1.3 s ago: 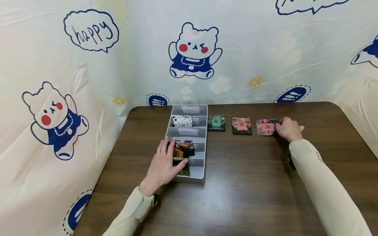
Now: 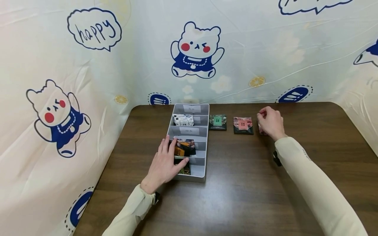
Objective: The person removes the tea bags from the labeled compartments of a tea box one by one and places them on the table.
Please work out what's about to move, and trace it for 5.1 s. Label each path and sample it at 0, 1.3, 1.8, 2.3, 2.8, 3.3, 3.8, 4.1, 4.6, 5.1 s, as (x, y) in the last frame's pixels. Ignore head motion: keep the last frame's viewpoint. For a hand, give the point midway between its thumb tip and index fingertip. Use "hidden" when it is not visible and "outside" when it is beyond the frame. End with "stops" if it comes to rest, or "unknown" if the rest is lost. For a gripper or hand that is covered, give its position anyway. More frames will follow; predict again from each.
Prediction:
right hand: (255, 113) (189, 116) (187, 118) (186, 117) (186, 120) (182, 123) (182, 122) (182, 122) (183, 119) (187, 110)

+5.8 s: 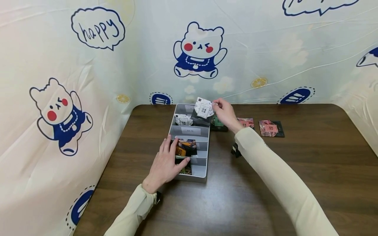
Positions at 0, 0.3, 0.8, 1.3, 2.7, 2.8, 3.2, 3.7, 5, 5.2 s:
white and black tea bag: (203, 111) (210, 111) (224, 116) (226, 126) (219, 143) (219, 143) (219, 145) (215, 146) stops
right hand: (207, 103) (214, 104) (227, 108) (228, 117) (219, 136) (219, 136) (219, 136) (220, 135) (192, 115) (189, 115)

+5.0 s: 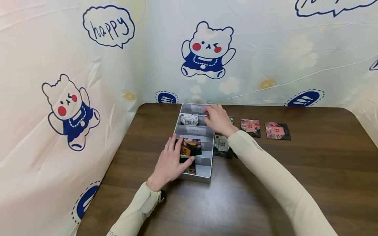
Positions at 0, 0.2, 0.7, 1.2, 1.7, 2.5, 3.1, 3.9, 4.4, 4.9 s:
right hand: (198, 115) (195, 114) (192, 114) (189, 115) (189, 116) (187, 120) (187, 119) (190, 120) (193, 119) (199, 112)

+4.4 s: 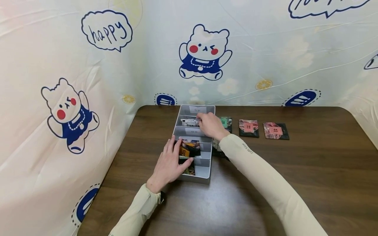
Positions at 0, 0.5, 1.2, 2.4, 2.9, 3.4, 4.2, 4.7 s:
white and black tea bag: (190, 122) (195, 120) (205, 111) (232, 126) (243, 138) (251, 148) (250, 150) (249, 151)
right hand: (192, 120) (197, 114) (210, 108) (237, 119) (247, 131) (254, 139) (252, 142) (252, 143)

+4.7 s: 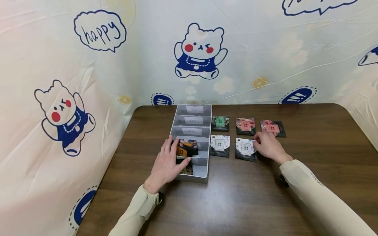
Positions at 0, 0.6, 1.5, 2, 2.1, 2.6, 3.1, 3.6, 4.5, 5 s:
right hand: (249, 141) (247, 139) (196, 141) (187, 142) (186, 142) (186, 142) (187, 142) (187, 141) (190, 140) (192, 139)

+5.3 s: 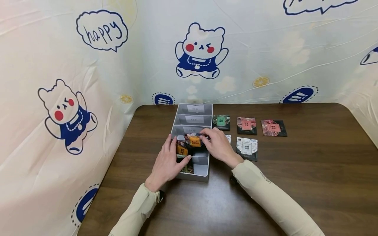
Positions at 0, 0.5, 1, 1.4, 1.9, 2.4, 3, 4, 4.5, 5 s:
orange and black tea bag: (194, 143) (198, 138) (202, 134) (212, 136) (227, 137) (246, 140) (272, 148) (278, 152) stops
right hand: (194, 136) (198, 131) (204, 127) (214, 127) (229, 127) (249, 129) (276, 138) (281, 142) (281, 144) (283, 147)

